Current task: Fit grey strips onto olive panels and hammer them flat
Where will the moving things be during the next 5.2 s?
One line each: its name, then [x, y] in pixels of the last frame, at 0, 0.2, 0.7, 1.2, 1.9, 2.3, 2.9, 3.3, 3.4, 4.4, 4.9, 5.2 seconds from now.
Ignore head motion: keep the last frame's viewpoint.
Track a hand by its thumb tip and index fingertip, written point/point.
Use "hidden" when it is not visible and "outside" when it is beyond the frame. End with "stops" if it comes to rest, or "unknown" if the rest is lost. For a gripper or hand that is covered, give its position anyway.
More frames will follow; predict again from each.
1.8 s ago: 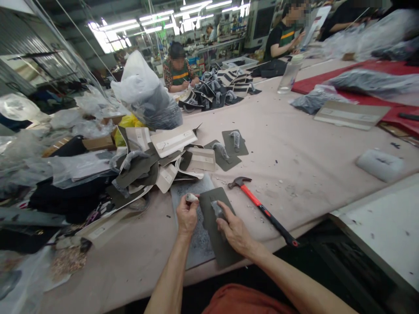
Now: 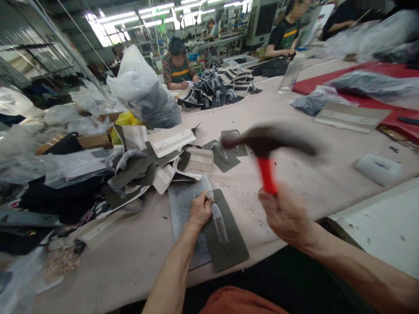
red and black claw hammer: [267, 170] [245, 200] [259, 206] [259, 206] [259, 206] [259, 206] [258, 205] [254, 200] [250, 183] [247, 193] [256, 205] [262, 212]
small punch tool with white wrapped grip: [209, 194] [210, 194] [209, 196] [184, 191] [197, 194] [200, 190] [204, 191] [207, 192] [209, 192] [207, 192] [183, 198] [186, 203]
olive panel with grey strip: [223, 229] [223, 229] [223, 231] [216, 227] [221, 225] [219, 228] [222, 227] [222, 227] [222, 227] [222, 227] [221, 187] hidden
left hand: [211, 200]/[214, 197] [211, 200]/[214, 198] [212, 200]/[214, 197] [192, 192]/[190, 192] [202, 196]/[200, 193] [205, 193]/[205, 190] [208, 194]/[208, 192] [210, 195]/[211, 194] [211, 196]/[212, 194] [211, 197]/[212, 193] [190, 199]/[189, 201] [191, 203]/[191, 203]
right hand: [262, 194]/[264, 201] [247, 210]/[253, 214] [226, 217]/[214, 211] [227, 204]/[218, 202] [212, 210]/[216, 200] [206, 219]/[211, 208] [260, 212]/[262, 210] [249, 197]/[251, 204] [247, 193]/[250, 202] [240, 212]/[234, 199] [230, 180]/[223, 180] [129, 240]/[130, 249]

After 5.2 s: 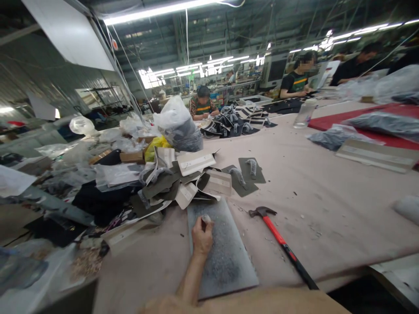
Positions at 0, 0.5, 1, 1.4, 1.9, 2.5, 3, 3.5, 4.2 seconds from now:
red and black claw hammer: [280, 240] [280, 240] [280, 240] [280, 240] [280, 240] [278, 232] [271, 212] [292, 175] [281, 233]
small punch tool with white wrapped grip: [206, 220] [205, 217] [203, 214] [218, 211] [219, 211] [221, 211] stops
olive panel with grey strip: hidden [211, 179] [234, 250] [238, 250] stops
left hand: [211, 220]/[210, 220] [210, 220]/[209, 219] [209, 216]/[207, 214] [223, 214]/[222, 213] [223, 213]/[223, 212] [225, 215]/[226, 214] [226, 217]/[229, 216] stops
right hand: [166, 237]/[165, 247] [211, 185]/[210, 186] [246, 248]/[239, 233] [239, 235]/[231, 218] [232, 244]/[226, 233] [268, 229]/[271, 221] [267, 210]/[269, 222] [267, 194]/[262, 200] [244, 241]/[231, 233]

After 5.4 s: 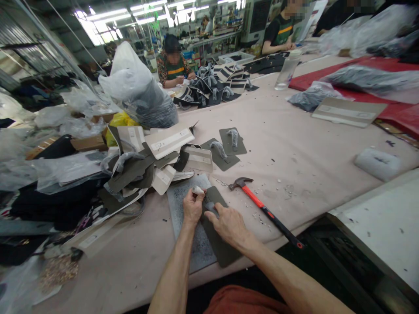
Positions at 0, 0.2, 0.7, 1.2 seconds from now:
left hand: [203, 191]/[203, 190] [204, 194]/[204, 193] [206, 194]/[207, 194] [207, 197]/[209, 196]
right hand: [208, 212]/[215, 212] [208, 210]/[213, 209] [249, 203]/[254, 198] [250, 207]/[252, 209]

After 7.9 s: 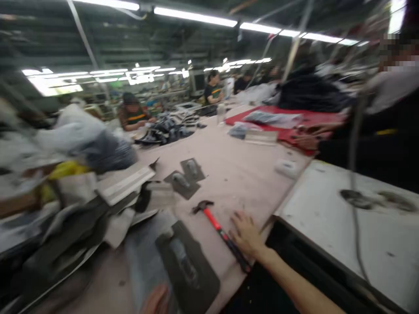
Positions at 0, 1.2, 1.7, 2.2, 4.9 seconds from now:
small punch tool with white wrapped grip: hidden [147, 234] outside hidden [125, 263]
olive panel with grey strip: [187, 266] [183, 279] [134, 254] hidden hidden
olive panel with grey strip: [182, 183] [182, 183] [182, 183] [182, 183] [172, 275]
left hand: [159, 279]/[156, 268] [152, 230]/[148, 226] outside unknown
right hand: [229, 231]/[228, 218] [167, 265]/[172, 262] [161, 217]/[163, 223] [73, 272]/[74, 240] [154, 268]/[162, 255]

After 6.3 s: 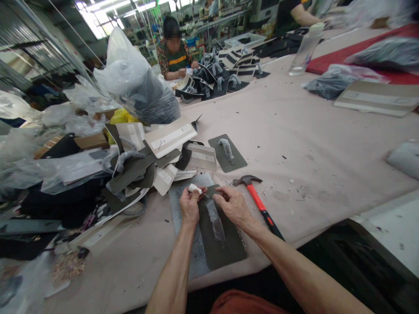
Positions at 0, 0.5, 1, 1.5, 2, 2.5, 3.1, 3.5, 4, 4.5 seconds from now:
red and black claw hammer: [262, 208] [262, 208] [262, 208] [262, 208] [260, 205] [267, 209] [274, 158] [260, 198] [273, 215] [273, 215]
small punch tool with white wrapped grip: [194, 188] [193, 190] [198, 190] [198, 189] [202, 190] [206, 192] [206, 192] [206, 194] [199, 189] [184, 207]
left hand: [198, 188]/[197, 188] [193, 188]/[196, 189] [202, 190]/[199, 188] [203, 190]/[200, 188] [206, 193]/[206, 189] [209, 197]/[210, 192] [208, 198]/[211, 192] [209, 197]/[210, 193] [205, 189]/[201, 187] [190, 207]/[188, 203]
right hand: [215, 197]/[213, 193] [217, 197]/[218, 203] [214, 214]/[214, 204] [212, 219]/[211, 207] [249, 206]/[252, 198] [259, 200]/[260, 209] [256, 187]/[256, 194] [262, 202]/[267, 211] [211, 226]/[210, 219] [219, 212]/[217, 203]

